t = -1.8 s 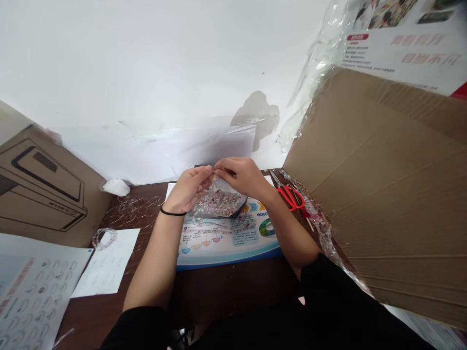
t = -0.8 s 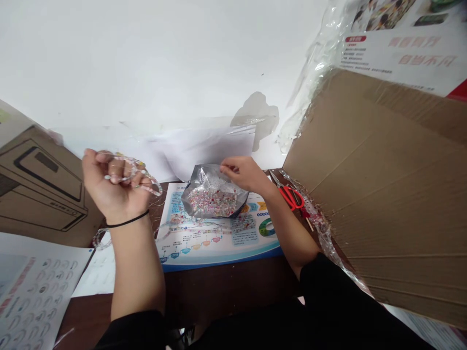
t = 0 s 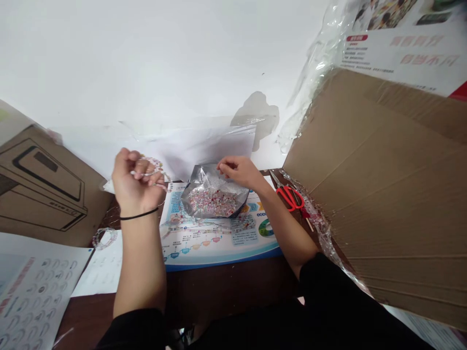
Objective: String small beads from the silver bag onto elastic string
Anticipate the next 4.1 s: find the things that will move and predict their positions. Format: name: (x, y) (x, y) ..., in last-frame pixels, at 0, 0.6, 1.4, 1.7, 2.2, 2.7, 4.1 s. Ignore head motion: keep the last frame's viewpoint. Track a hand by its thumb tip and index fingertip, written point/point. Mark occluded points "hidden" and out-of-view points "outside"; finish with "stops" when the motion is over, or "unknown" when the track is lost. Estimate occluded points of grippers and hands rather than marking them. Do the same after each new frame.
beaded elastic string: (152, 171) (181, 176) (185, 184) (188, 182) (193, 186) (193, 202) (194, 198)
left hand: (128, 148)/(132, 161) (172, 153)/(175, 167) (188, 161)/(194, 163) (191, 164)/(195, 163) (195, 161)/(198, 155) (144, 147)/(143, 147) (201, 171)/(197, 185)
right hand: (221, 166)/(218, 172) (205, 185)/(201, 178) (219, 175)/(225, 181) (221, 187)/(221, 181) (199, 179)/(192, 181) (196, 186)/(198, 195) (198, 181)/(203, 185)

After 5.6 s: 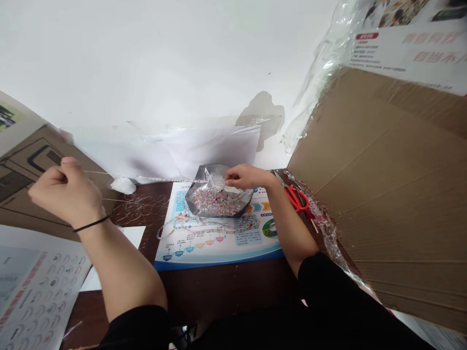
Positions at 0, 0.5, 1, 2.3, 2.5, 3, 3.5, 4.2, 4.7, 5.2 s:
beaded elastic string: (196, 182) (202, 185) (196, 189) (192, 197) (193, 198) (196, 199) (200, 196) (176, 172) (166, 169) (192, 193)
left hand: (74, 167)/(74, 184) (194, 172)/(183, 182) (192, 167)/(181, 179) (172, 198)/(167, 201) (179, 189)/(182, 187) (190, 187)/(194, 170) (205, 183)/(204, 186) (93, 140)/(119, 163) (35, 154)/(83, 161) (191, 165)/(199, 169)
right hand: (228, 184)/(232, 187) (213, 178)/(219, 182) (218, 182)/(221, 187) (208, 179)/(214, 186) (204, 184)/(210, 190) (203, 187)/(209, 193) (203, 181)/(209, 188) (210, 187)/(221, 192) (225, 188)/(228, 193) unknown

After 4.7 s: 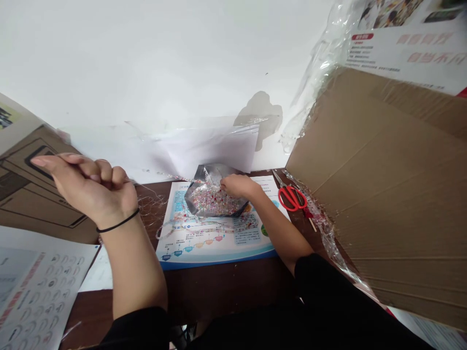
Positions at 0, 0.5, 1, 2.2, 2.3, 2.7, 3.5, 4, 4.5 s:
beaded elastic string: (164, 169) (190, 192) (178, 180) (209, 183) (210, 183) (195, 184) (180, 181) (190, 184) (185, 189)
left hand: (32, 155)/(80, 161) (189, 165)/(197, 169) (148, 155)/(148, 164) (212, 171)/(215, 172) (215, 174)/(217, 175) (198, 168)/(198, 176) (168, 152)/(173, 156) (195, 162)/(198, 163) (178, 153)/(186, 152)

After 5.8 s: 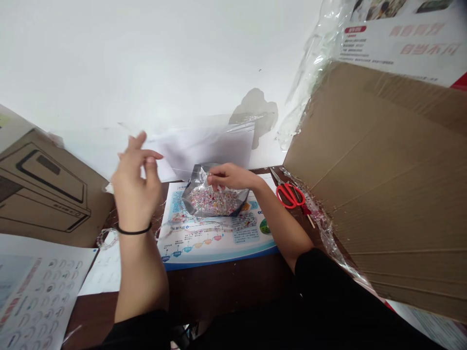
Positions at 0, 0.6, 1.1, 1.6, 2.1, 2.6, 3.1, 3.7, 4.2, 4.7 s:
beaded elastic string: (171, 175) (178, 176) (200, 175) (183, 180) (199, 176) (198, 166) (191, 174) (182, 177) (205, 176) (204, 173)
left hand: (155, 161)/(164, 163) (119, 162)/(119, 170) (199, 166)/(197, 175) (173, 161)/(171, 167) (199, 165)/(196, 171) (195, 164)/(192, 170) (190, 157)/(191, 167) (176, 153)/(177, 165) (209, 172)/(211, 171) (205, 167)/(206, 170)
right hand: (208, 181)/(214, 188) (216, 195)/(225, 194) (205, 176)/(207, 182) (224, 193)/(228, 191) (207, 171)/(209, 176) (216, 152)/(216, 157) (222, 185)/(223, 186) (205, 179)/(209, 187) (209, 158)/(201, 161) (209, 158)/(209, 158)

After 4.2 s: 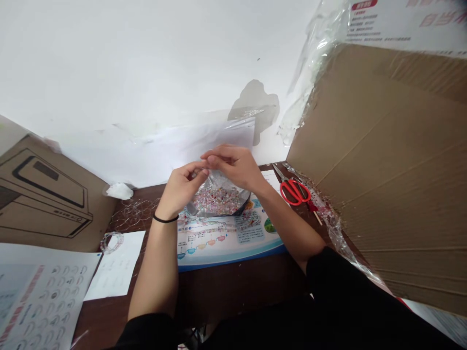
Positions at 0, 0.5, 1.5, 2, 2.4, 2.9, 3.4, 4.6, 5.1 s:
beaded elastic string: (204, 176) (203, 172) (190, 181) (187, 179) (191, 178) (178, 180) (194, 172) (188, 185) (176, 173)
left hand: (208, 171)/(211, 170) (205, 166)/(206, 169) (190, 163)/(197, 166) (186, 158)/(192, 161) (191, 162)/(199, 159) (165, 153)/(173, 148) (207, 176)/(200, 166) (179, 156)/(190, 156) (66, 159)/(78, 153)
right hand: (207, 157)/(200, 160) (208, 157)/(208, 157) (225, 182)/(214, 185) (216, 179)/(213, 185) (210, 184)/(208, 184) (207, 183)/(210, 190) (203, 167)/(197, 174) (199, 185)/(197, 188) (223, 192)/(230, 193)

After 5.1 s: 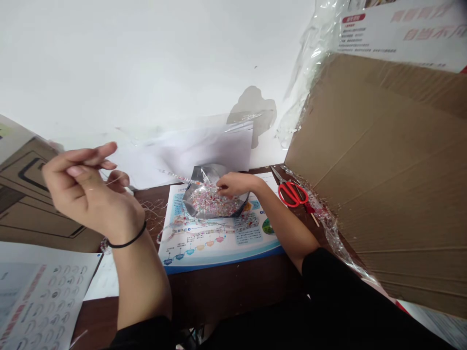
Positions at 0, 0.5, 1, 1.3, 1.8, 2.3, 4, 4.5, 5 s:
beaded elastic string: (175, 175) (204, 177) (192, 181) (190, 182) (175, 181) (176, 180) hidden hidden (207, 189)
left hand: (73, 162)/(84, 157) (206, 169)/(210, 178) (191, 165)/(198, 169) (189, 161)/(198, 167) (154, 154)/(166, 159) (134, 158)/(135, 161) (204, 212)/(205, 207) (204, 211)/(207, 209) (211, 182)/(210, 184)
right hand: (221, 194)/(228, 195) (205, 169)/(207, 172) (212, 175)/(215, 180) (213, 185)/(212, 185) (205, 182)/(211, 189) (209, 175)/(217, 182) (214, 181)/(219, 186) (215, 184)/(219, 189) (218, 192)/(214, 190)

